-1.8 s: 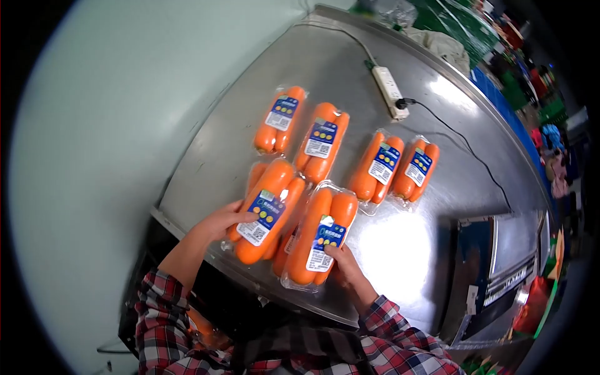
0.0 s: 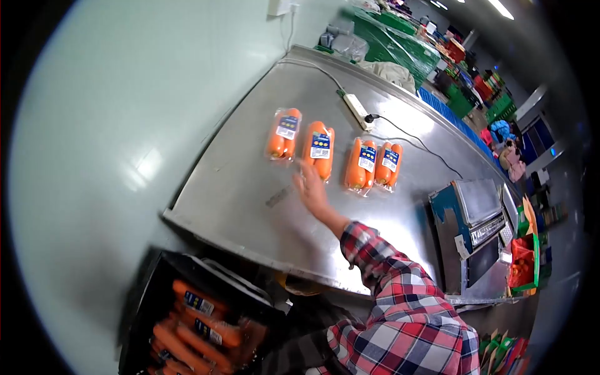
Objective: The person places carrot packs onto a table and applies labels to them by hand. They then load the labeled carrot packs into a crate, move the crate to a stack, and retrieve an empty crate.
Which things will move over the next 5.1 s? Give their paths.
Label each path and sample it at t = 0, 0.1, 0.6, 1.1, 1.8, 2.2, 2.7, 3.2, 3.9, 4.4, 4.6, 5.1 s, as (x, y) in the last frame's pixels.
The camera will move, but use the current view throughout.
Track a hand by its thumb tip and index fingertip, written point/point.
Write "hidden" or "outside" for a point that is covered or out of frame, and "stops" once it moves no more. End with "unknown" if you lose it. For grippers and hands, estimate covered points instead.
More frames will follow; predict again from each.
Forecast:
labeled carrot pack: (284, 134) (284, 134) (284, 134) (290, 139) (190, 350) outside hidden hidden hidden hidden hidden hidden
black plastic crate: (202, 323) (202, 323) (202, 323) (202, 323) (202, 323) (194, 342) (181, 348) outside outside outside outside outside

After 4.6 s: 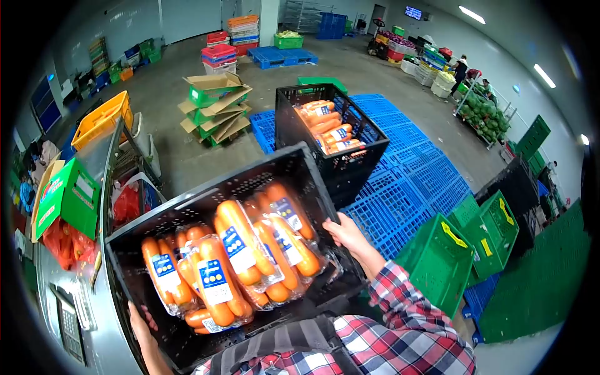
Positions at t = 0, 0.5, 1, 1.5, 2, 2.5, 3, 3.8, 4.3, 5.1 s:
black plastic crate: (234, 262) (211, 236) (226, 141) (296, 121) (335, 120) (322, 122) (327, 114) (334, 135) (333, 134) (347, 120)
left hand: (119, 292)/(135, 302) (114, 228)/(122, 239) (116, 134)/(120, 147) (235, 50)/(233, 57) (302, 48)/(298, 52) (287, 58)/(291, 57) (275, 56)/(273, 57) (277, 65)/(278, 66) (278, 65)/(277, 66) (380, 118)/(377, 114)
right hand: (316, 216)/(320, 217) (253, 170)/(257, 176) (277, 71)/(280, 71) (364, 89)/(365, 90) (371, 101)/(375, 101) (375, 112)/(373, 117) (376, 115)/(375, 119) (370, 112)/(372, 123) (348, 116)/(355, 127) (287, 343)/(286, 340)

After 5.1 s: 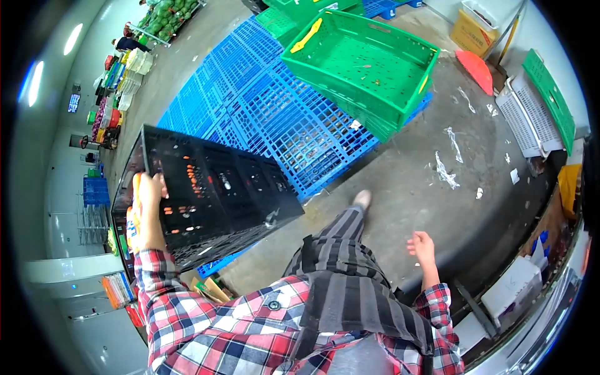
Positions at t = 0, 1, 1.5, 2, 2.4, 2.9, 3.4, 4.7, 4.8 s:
black plastic crate: (169, 192) (155, 200) stops
left hand: (158, 171)/(154, 174) (440, 91)/(425, 93) outside/(427, 4) outside outside outside outside outside outside
right hand: (414, 236)/(411, 236) (535, 146)/(533, 149) (503, 49)/(503, 54) outside outside outside outside outside outside

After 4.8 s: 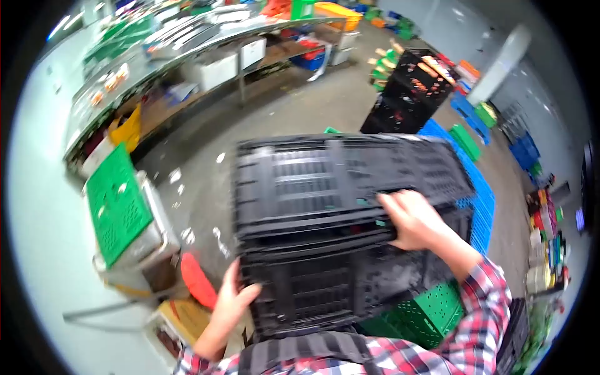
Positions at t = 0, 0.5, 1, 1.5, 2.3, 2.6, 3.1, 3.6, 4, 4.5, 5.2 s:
black folding crate: (347, 230) (199, 118) (200, 68) (212, 71) (209, 119) (209, 104) (209, 103) (201, 116) (199, 115) (200, 115) (197, 120)
left hand: (258, 286)/(243, 260) (118, 160)/(114, 163) (143, 75)/(140, 79) (166, 68)/(165, 72) (186, 126)/(185, 119) (186, 117)/(193, 131) (186, 115)/(179, 113) (178, 141)/(168, 140) stops
right hand: (394, 235)/(385, 198) (211, 123)/(201, 97) (210, 74)/(207, 56) (218, 74)/(219, 59) (231, 90)/(236, 91) (230, 98)/(231, 93) (243, 97)/(246, 93) (231, 98)/(232, 94) (230, 99)/(232, 94) (231, 101)/(233, 96) (206, 94)/(207, 96)

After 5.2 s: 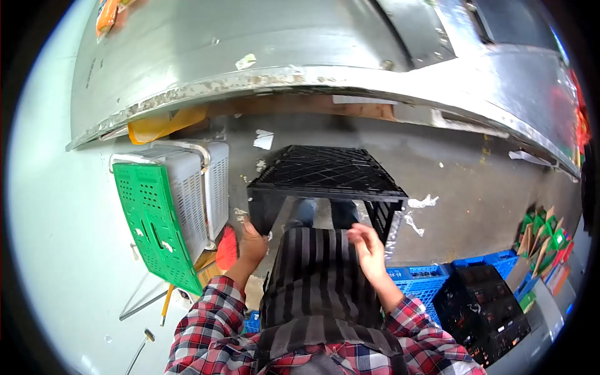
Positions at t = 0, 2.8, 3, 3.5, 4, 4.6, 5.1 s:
black folding crate: (323, 183) (266, 204) (193, 230) (128, 274) (134, 32) stops
left hand: (264, 237)/(242, 216) (267, 355)/(242, 334) outside (112, 358)/(121, 361) (144, 318)/(148, 323) (61, 91)/(62, 88) outside/(110, 2)
right hand: (357, 236)/(359, 224) (380, 295)/(371, 295) (366, 273)/(355, 274) (128, 280)/(132, 269) (89, 129)/(100, 122) outside unknown

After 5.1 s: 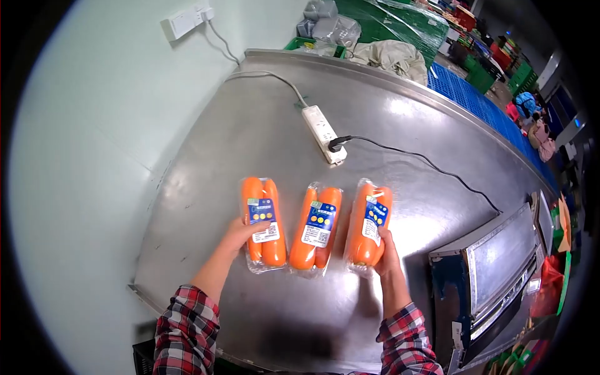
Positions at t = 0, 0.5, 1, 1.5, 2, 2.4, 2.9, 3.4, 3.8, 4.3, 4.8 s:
labeled carrot pack: (263, 223) (295, 232) (257, 293) (282, 284) (271, 302) (283, 333) (283, 333) hidden hidden hidden hidden
labeled carrot pack: (316, 228) (321, 235) (270, 236) (286, 260) (306, 293) (306, 293) (306, 293) hidden hidden hidden hidden
labeled carrot pack: (370, 225) (346, 225) (314, 242) (298, 243) (310, 222) (317, 238) (317, 238) hidden hidden hidden hidden
left hand: (268, 224)/(265, 220) (286, 231)/(302, 229) (253, 316)/(255, 282) (274, 291)/(278, 274) (280, 303)/(269, 307) (368, 372)/(367, 365) (475, 321)/(467, 322) (499, 343)/(493, 345) (508, 335)/(504, 336) (518, 338)/(515, 340) (533, 337)/(531, 339)
right hand: (379, 228)/(367, 224) (359, 231)/(341, 227) (329, 254)/(310, 241) (300, 238)/(291, 246) (317, 219)/(314, 221) (382, 297)/(375, 306) (472, 277)/(463, 280) (454, 352)/(449, 352) outside (498, 370)/(497, 369) unknown

